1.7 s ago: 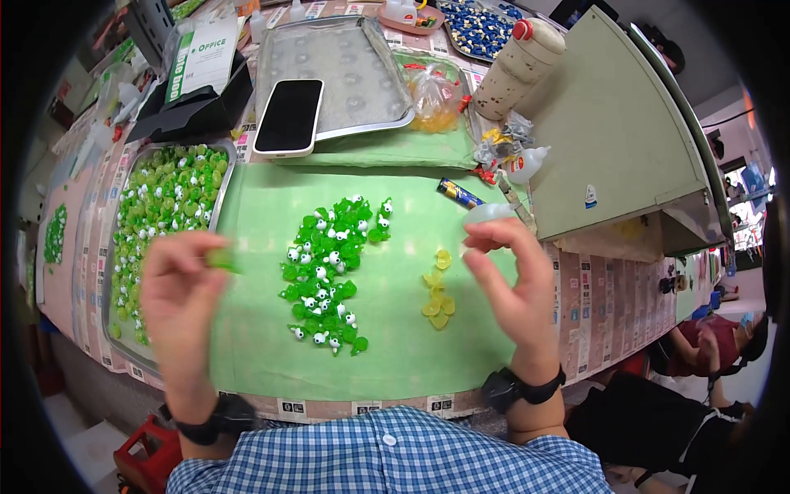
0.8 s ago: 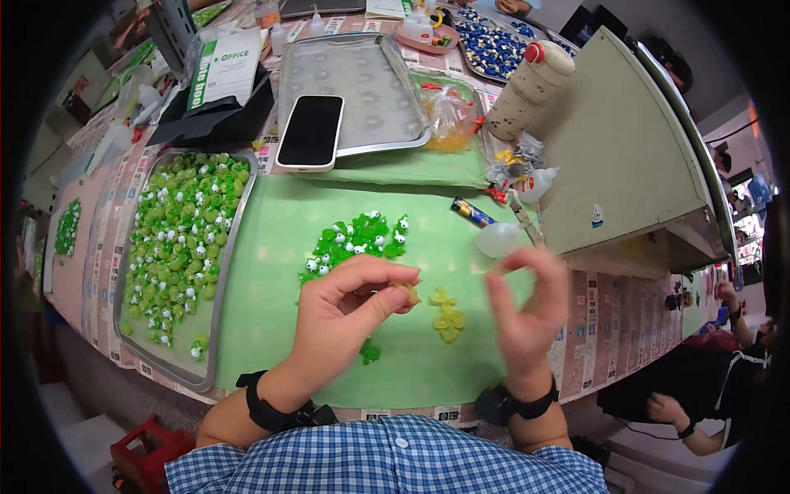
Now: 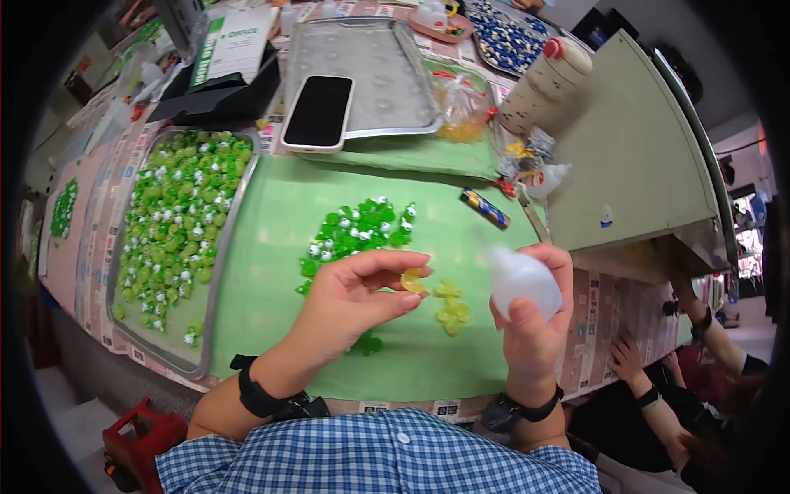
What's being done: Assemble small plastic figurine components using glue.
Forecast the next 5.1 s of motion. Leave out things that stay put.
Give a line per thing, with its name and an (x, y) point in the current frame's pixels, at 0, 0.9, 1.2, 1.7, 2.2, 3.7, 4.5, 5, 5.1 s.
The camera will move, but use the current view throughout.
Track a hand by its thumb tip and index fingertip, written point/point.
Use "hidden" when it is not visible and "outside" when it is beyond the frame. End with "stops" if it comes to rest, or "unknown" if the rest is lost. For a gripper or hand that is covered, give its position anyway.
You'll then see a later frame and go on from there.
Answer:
white plastic glue bottle: (523, 283) (495, 329) (492, 327) (504, 326) (513, 326) (500, 239) stops
yellow translucent plastic shell: (412, 280) (414, 279) (417, 280) (417, 284) (417, 279) (400, 266) (375, 236) (414, 276) (413, 277)
green and white figurine: hidden hidden hidden hidden hidden hidden (417, 251) (434, 275) (424, 280)
left hand: (416, 300)/(424, 260) (416, 300)/(416, 256) (418, 303)/(420, 258) (416, 303)/(430, 266) (415, 301)/(418, 257) (397, 287)/(406, 243) (373, 254)/(381, 213) (416, 293)/(426, 255) (415, 297)/(429, 258)
right hand: (510, 300)/(533, 259) (459, 333)/(503, 298) (460, 336)/(503, 297) (475, 333)/(510, 292) (488, 337)/(530, 292) (492, 248)/(517, 214) (428, 261)/(425, 242) (449, 288)/(452, 270) (441, 291)/(444, 274)

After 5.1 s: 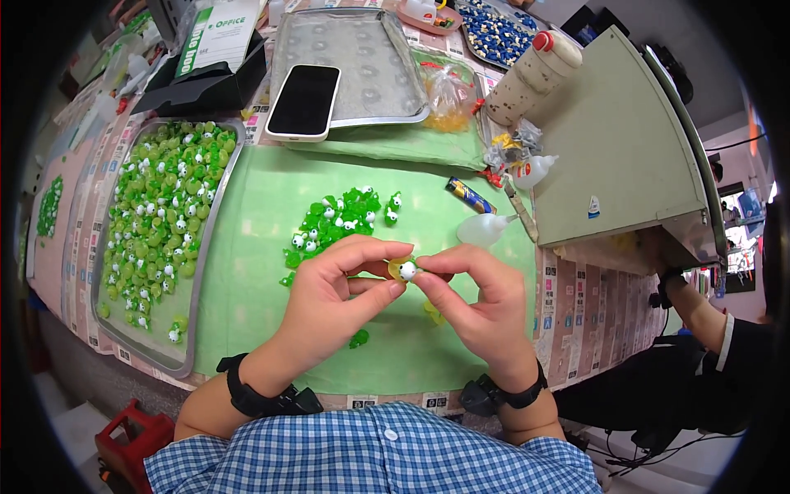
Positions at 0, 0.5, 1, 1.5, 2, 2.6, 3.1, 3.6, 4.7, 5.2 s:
white plastic glue bottle: (483, 228) (483, 228) (483, 228) (483, 228) (483, 228) (483, 228) (483, 228) (493, 227) (478, 311) (479, 312)
yellow translucent plastic shell: (396, 267) (395, 269) (403, 300) (402, 315) (399, 311) hidden hidden hidden hidden hidden
green and white figurine: (407, 269) (398, 272) (404, 302) (403, 317) (400, 313) hidden hidden hidden hidden hidden
yellow translucent plastic shell: hidden hidden hidden hidden hidden hidden (430, 283) (395, 264) stops
left hand: (399, 287)/(411, 247) (395, 289)/(408, 246) (394, 300)/(396, 273) (401, 316)/(375, 294) (402, 310)/(367, 292) (135, 236)/(119, 219) (417, 288)/(425, 267) (390, 259)/(399, 236) (404, 287)/(402, 245) (404, 289)/(407, 245)
right hand: (425, 280)/(427, 263) (412, 284)/(419, 273) (406, 317)/(414, 281) (399, 337)/(412, 303) (399, 330)/(409, 295) (441, 276)/(444, 266) (438, 285)/(439, 271) (485, 241)/(500, 215) (445, 317)/(487, 281) (448, 319)/(488, 282)

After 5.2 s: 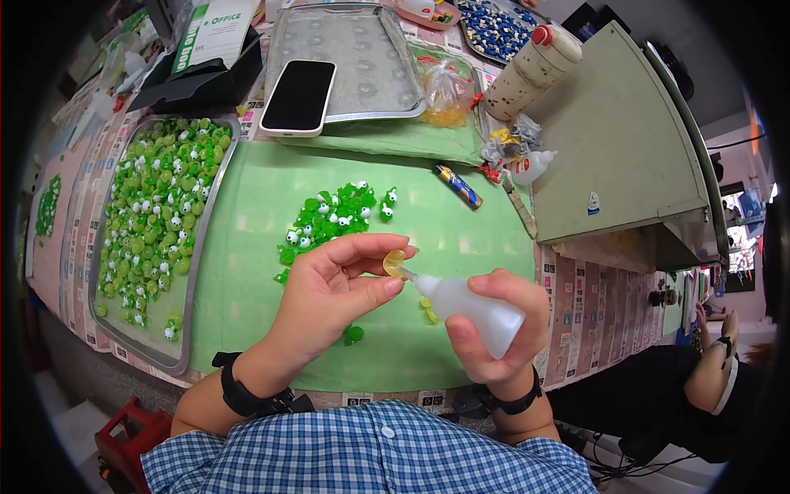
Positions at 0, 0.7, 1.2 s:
white plastic glue bottle: (475, 310) (502, 311) (493, 307)
right hand: (443, 316)/(484, 278) (482, 320)/(520, 277) (468, 312)/(507, 271)

